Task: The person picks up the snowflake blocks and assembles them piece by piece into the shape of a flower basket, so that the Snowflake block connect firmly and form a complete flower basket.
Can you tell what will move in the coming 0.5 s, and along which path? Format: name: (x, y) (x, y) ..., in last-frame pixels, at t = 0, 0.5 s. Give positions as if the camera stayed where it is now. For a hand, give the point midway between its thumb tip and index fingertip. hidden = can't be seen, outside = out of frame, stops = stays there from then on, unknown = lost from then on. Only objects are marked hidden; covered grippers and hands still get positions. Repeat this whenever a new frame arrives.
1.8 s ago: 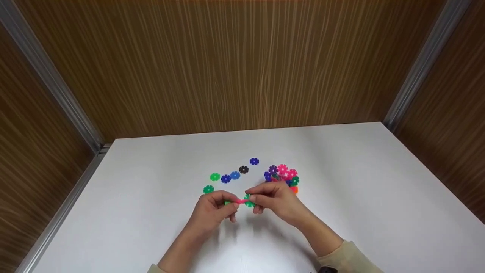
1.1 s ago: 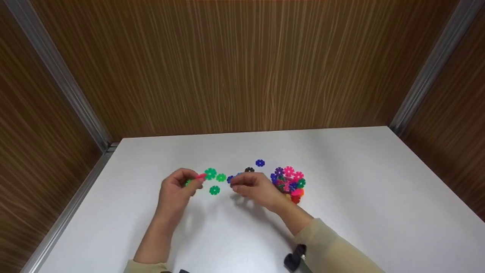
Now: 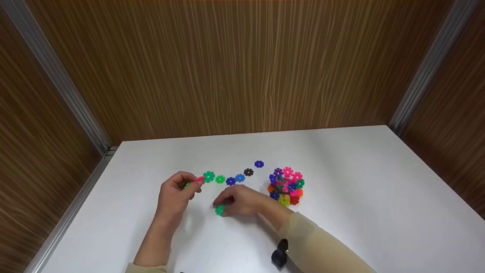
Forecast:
green and pink snowflake block chain: (199, 180) (219, 189)
dark green snowflake block: (221, 210) (244, 198)
left hand: (204, 179) (224, 186)
right hand: (222, 208) (245, 197)

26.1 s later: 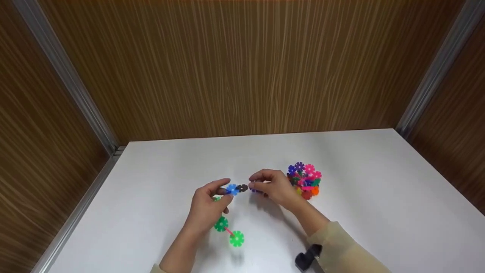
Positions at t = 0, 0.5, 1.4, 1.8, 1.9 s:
green and pink snowflake block chain: hidden (241, 237) (237, 241) (234, 225) (235, 221)
light green snowflake block: hidden (224, 205) (227, 200) (228, 197) (230, 193)
light blue snowflake block: hidden (241, 197) (242, 189) (243, 185) (247, 181)
dark brown snowflake block: hidden (248, 194) (246, 200) (253, 188) (257, 185)

